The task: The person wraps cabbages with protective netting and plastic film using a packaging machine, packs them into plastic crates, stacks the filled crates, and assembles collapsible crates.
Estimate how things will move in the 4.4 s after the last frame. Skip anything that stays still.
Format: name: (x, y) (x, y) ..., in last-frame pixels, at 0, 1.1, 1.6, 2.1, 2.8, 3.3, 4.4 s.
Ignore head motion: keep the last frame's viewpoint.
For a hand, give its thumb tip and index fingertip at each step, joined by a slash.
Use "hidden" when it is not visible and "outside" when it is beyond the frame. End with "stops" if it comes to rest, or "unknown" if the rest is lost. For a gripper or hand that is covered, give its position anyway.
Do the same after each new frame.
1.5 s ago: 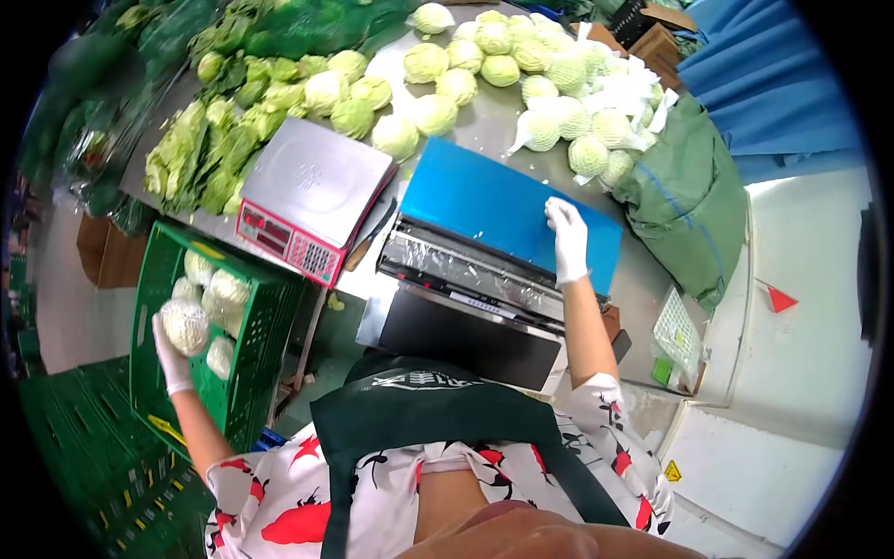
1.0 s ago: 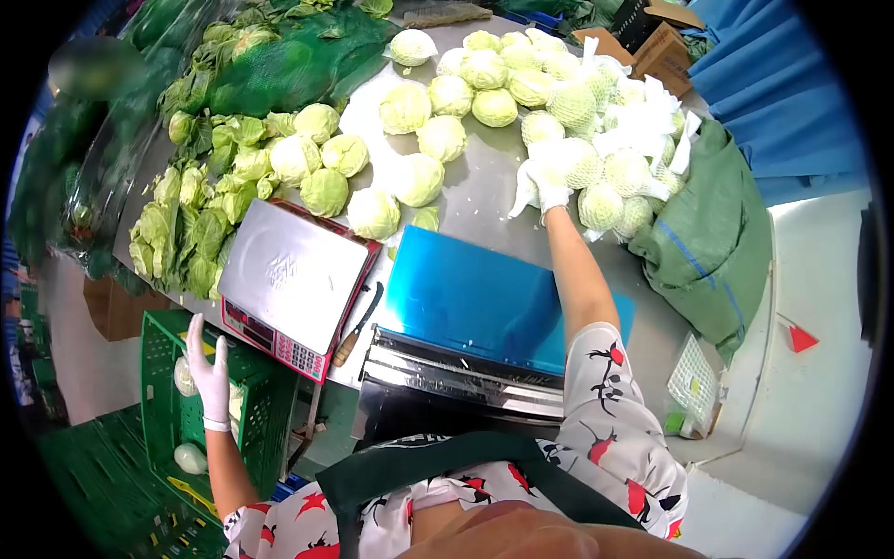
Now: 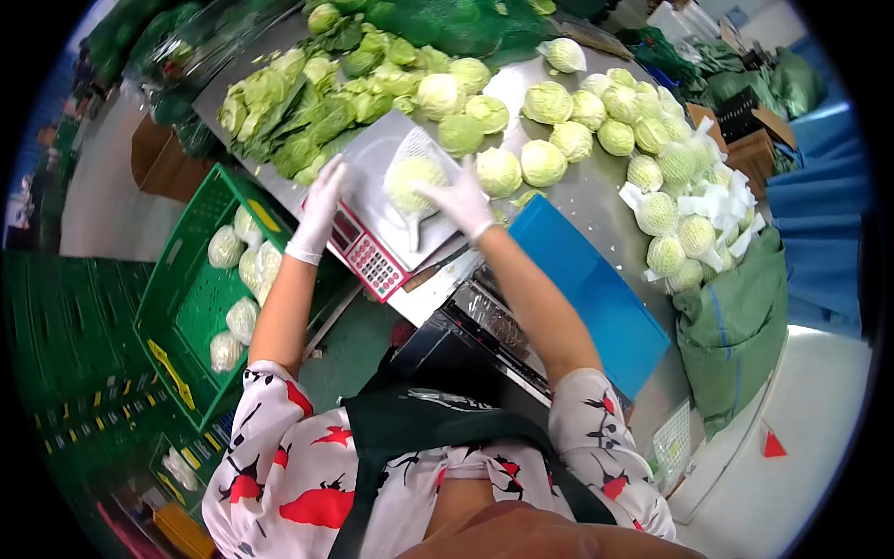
cabbage in white foam net: (657, 212) (659, 211) (673, 199) (615, 319) (607, 326) (607, 326) (488, 407)
left hand: (340, 167)/(342, 158) (367, 168)/(382, 159) (459, 187)/(467, 182) (612, 327)/(619, 275) (494, 313)/(501, 283) (594, 358)/(621, 265) (476, 406)/(483, 410)
right hand: (414, 185)/(448, 153) (667, 201)/(655, 209) (692, 211)/(669, 200) (631, 328)/(627, 308) (588, 391)/(596, 386) (644, 424)/(680, 385) (530, 424)/(509, 422)

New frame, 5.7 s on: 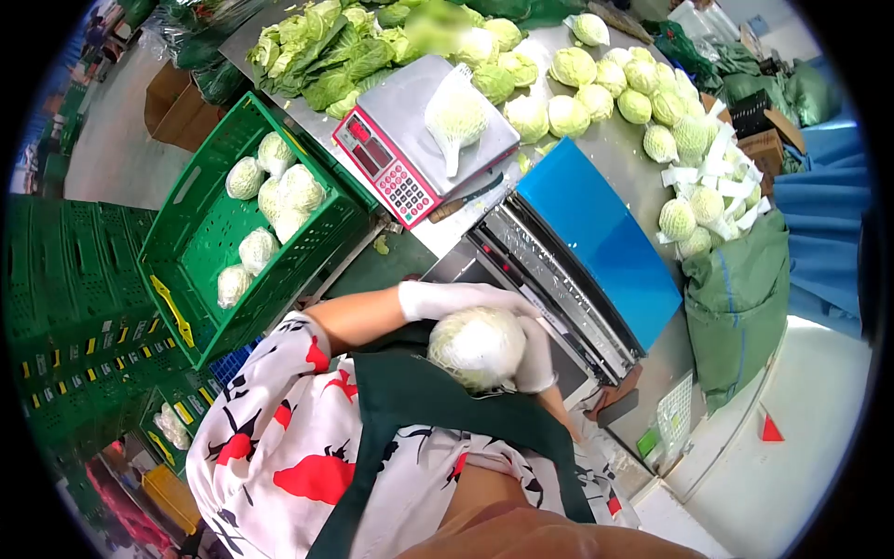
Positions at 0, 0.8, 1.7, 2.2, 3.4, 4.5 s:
pale green cabbage: (455, 115) (455, 115) (524, 145) (610, 233) (608, 179) (603, 236)
cabbage in white foam net: (476, 348) (204, 242) stops
small green cabbage: (517, 70) (518, 67) (629, 233) hidden (646, 274) (646, 274)
white foam net sleeve: (455, 115) (455, 115) (523, 146) (610, 224) (714, 251) (593, 336)
left hand: (512, 313)/(536, 308) (324, 147)/(301, 121) (519, 153)/(518, 129) (603, 251)/(619, 186) (601, 181)/(608, 182) (630, 301)/(646, 269)
right hand: (504, 322)/(495, 316) (521, 65)/(535, 79) (621, 237)/(639, 220) (648, 202)/(640, 193) (793, 247)/(785, 230) (640, 295)/(641, 284)

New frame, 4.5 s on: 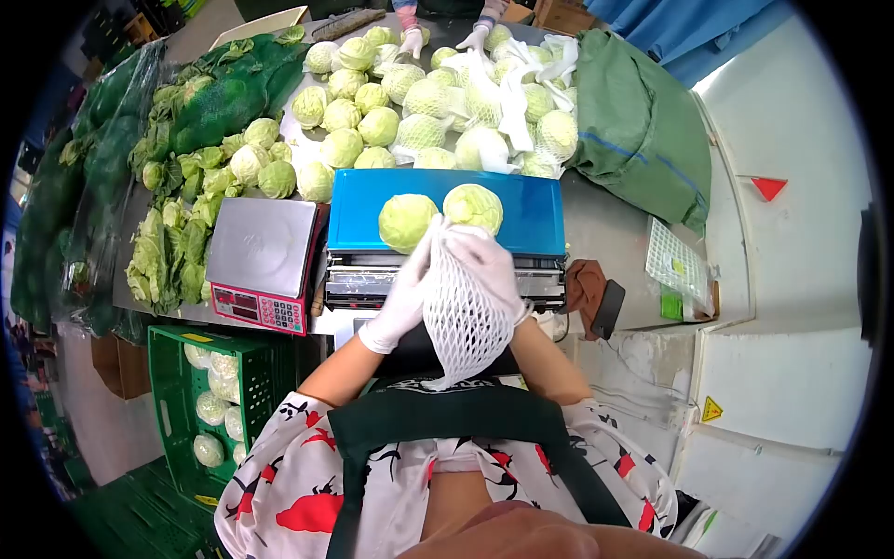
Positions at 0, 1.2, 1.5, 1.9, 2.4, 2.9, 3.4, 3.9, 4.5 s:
pale green cabbage: (408, 222) (408, 222) (408, 222) (408, 222) (408, 222) (424, 221) stops
small green cabbage: (472, 210) (472, 210) (472, 210) (472, 210) (472, 210) (483, 214) (483, 226) stops
white foam net sleeve: (464, 305) (459, 273) (428, 352) (439, 289) (443, 212) (449, 216) stops
left hand: (442, 259)/(436, 219) (361, 277)/(386, 257) (377, 322)/(408, 303) (363, 299)/(372, 295) (384, 192)/(395, 201) (407, 182)/(390, 149) (433, 231)/(402, 189) (378, 277)/(368, 252) (415, 246)/(402, 170)
right hand: (453, 243)/(449, 232) (447, 293)/(439, 278) (474, 336)/(448, 327) (503, 264)/(516, 274) (499, 181)/(491, 202) (507, 203)/(498, 163) (497, 196)/(501, 186) (511, 274)/(519, 265) (498, 254)/(512, 182)

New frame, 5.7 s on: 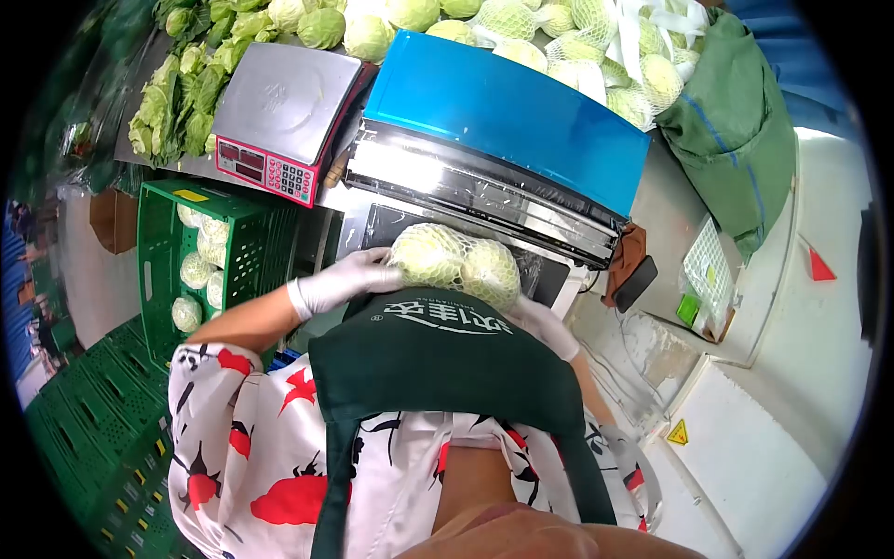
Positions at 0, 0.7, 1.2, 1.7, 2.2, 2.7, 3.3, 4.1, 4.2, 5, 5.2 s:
pale green cabbage: (426, 257) (418, 295) (386, 337) (320, 323) (229, 271) (176, 340) (210, 344) (203, 341) stops
small green cabbage: (490, 273) (476, 312) (479, 329) (399, 297) (294, 308) (202, 348) (225, 361) stops
white foam net sleeve: (457, 261) (446, 303) (431, 331) (353, 311) (261, 286) (192, 342) (218, 352) (210, 349) stops
left hand: (396, 264)/(407, 249) (397, 295)/(404, 300) (373, 268)/(410, 262) (276, 291)/(320, 258) (231, 309)/(251, 268) (174, 349)/(187, 329) (196, 348)/(198, 363) (305, 180)/(307, 160) (314, 183)/(316, 162) (336, 201)/(335, 175) (333, 200)/(336, 179)
right hand: (519, 293)/(502, 286) (472, 317)/(470, 323) (439, 288)/(416, 292) (401, 286)/(383, 272) (322, 347)/(321, 272) (363, 262)/(362, 250) (319, 267)/(332, 248) (387, 248)/(393, 229) (394, 248)/(399, 228) (391, 225)/(394, 193) (390, 226)/(394, 193)

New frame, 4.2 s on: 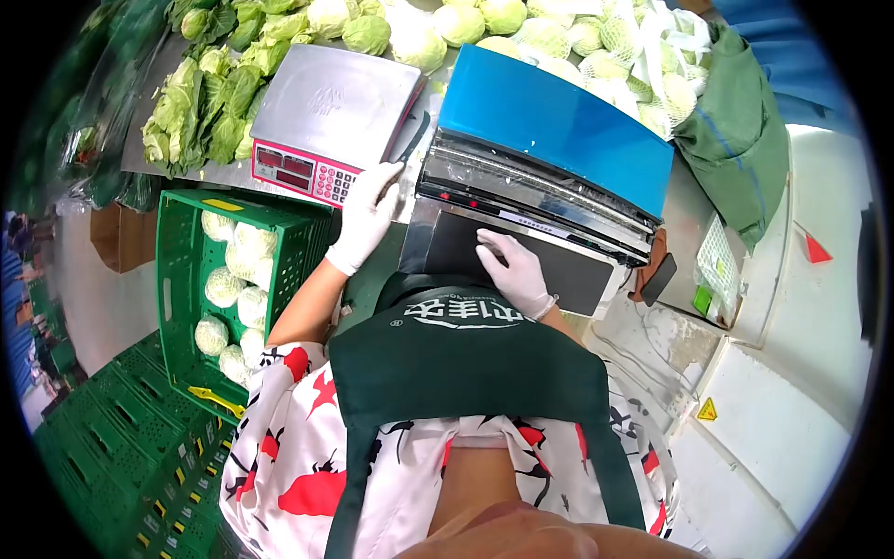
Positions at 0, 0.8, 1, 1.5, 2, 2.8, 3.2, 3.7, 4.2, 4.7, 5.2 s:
film-wrapped netted cabbage: (253, 347) (253, 347) (253, 347) (253, 347) (253, 347) (253, 347) (253, 347) (253, 347) (253, 347) (268, 317) (269, 327)
pale green cabbage: (235, 362) (235, 362) (235, 362) (235, 362) (235, 362) (235, 362) (235, 362) (235, 362) (235, 362) (246, 335) (250, 344)
small green cabbage: (254, 380) (254, 380) (254, 380) (254, 380) (254, 380) (254, 380) (254, 380) (254, 380) (254, 380) (267, 354) (274, 365)
white foam net sleeve: (240, 368) (240, 368) (240, 368) (240, 368) (240, 368) (240, 368) (240, 368) (240, 368) (240, 368) (256, 346) (261, 356)
left hand: (395, 188)/(397, 167) (414, 207)/(416, 181) (413, 206)/(418, 185) (413, 198)/(413, 184) (422, 215)/(428, 184) (389, 233)/(370, 201) (357, 285)/(343, 259) (343, 352)/(327, 337) (294, 421)/(283, 418) (224, 371)/(227, 374) (221, 390)/(232, 388)
right hand: (480, 252)/(482, 233) (473, 231)/(478, 200) (472, 232)/(475, 200) (473, 231)/(476, 201) (471, 232)/(475, 203) (468, 224)/(472, 201) (436, 269)/(432, 255) (364, 302)/(358, 295) (256, 231)/(253, 219) (242, 164)/(256, 166) (246, 160)/(253, 160)

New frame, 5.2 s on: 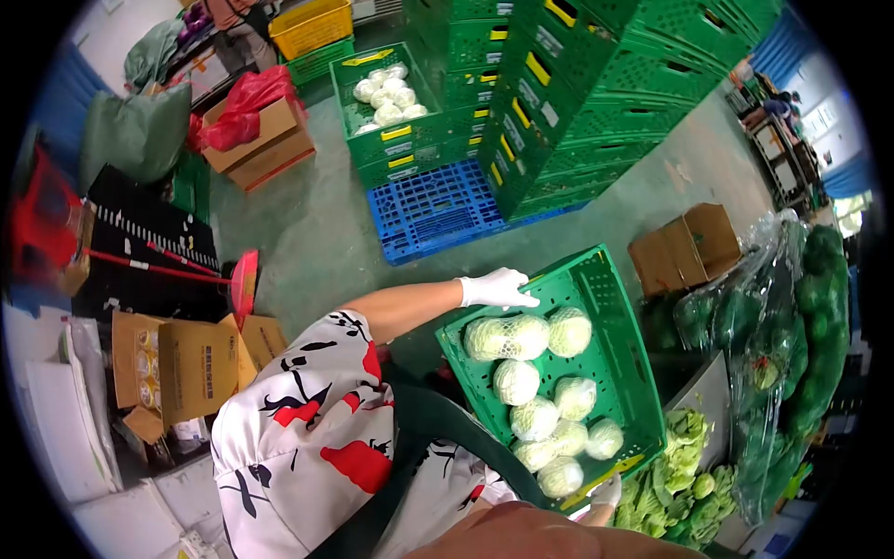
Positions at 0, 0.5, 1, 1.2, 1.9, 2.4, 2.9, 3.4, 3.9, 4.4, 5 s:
film-wrapped netted cabbage: (515, 380) (384, 321) (275, 232) (275, 193) (302, 104) (324, 56) (347, 49) (354, 51) (353, 57) stops
pale green cabbage: (525, 337) (385, 270) (279, 192) (278, 161) (308, 88) (336, 41) (358, 35) stops
cabbage in white foam net: (567, 331) (428, 256) (309, 168) (306, 152) (334, 82) (354, 43) (376, 40) (383, 35) stops
small green cabbage: (485, 338) (344, 280) (250, 213) (251, 182) (285, 93) (317, 42) (340, 38) (345, 38) (345, 46) stops
white foam net sleeve: (506, 337) (364, 274) (262, 202) (263, 171) (296, 90) (326, 41) (349, 36) stops
green plastic crate with yellow handles: (556, 380) (432, 309) (312, 201) (310, 161) (340, 90) (355, 54) (367, 57) (368, 63) (372, 69) (372, 63) (366, 68)
left hand: (535, 304)/(521, 299) (340, 229)/(341, 222) (218, 154)/(227, 150) (227, 123)/(233, 123) (298, 56)/(304, 61) (339, 16)/(342, 26) (352, 20)/(352, 20) (326, 62)/(327, 69) (327, 67)/(331, 70) (326, 68)/(329, 70) (325, 72)/(327, 78)
right hand: (619, 471)/(612, 480) (571, 416)/(563, 431) (467, 269)/(460, 287) (447, 205)/(440, 220) (430, 112)/(422, 118) (402, 82)/(394, 85) (389, 84)/(385, 92) (361, 95)/(367, 101) (357, 92)/(363, 99) stops

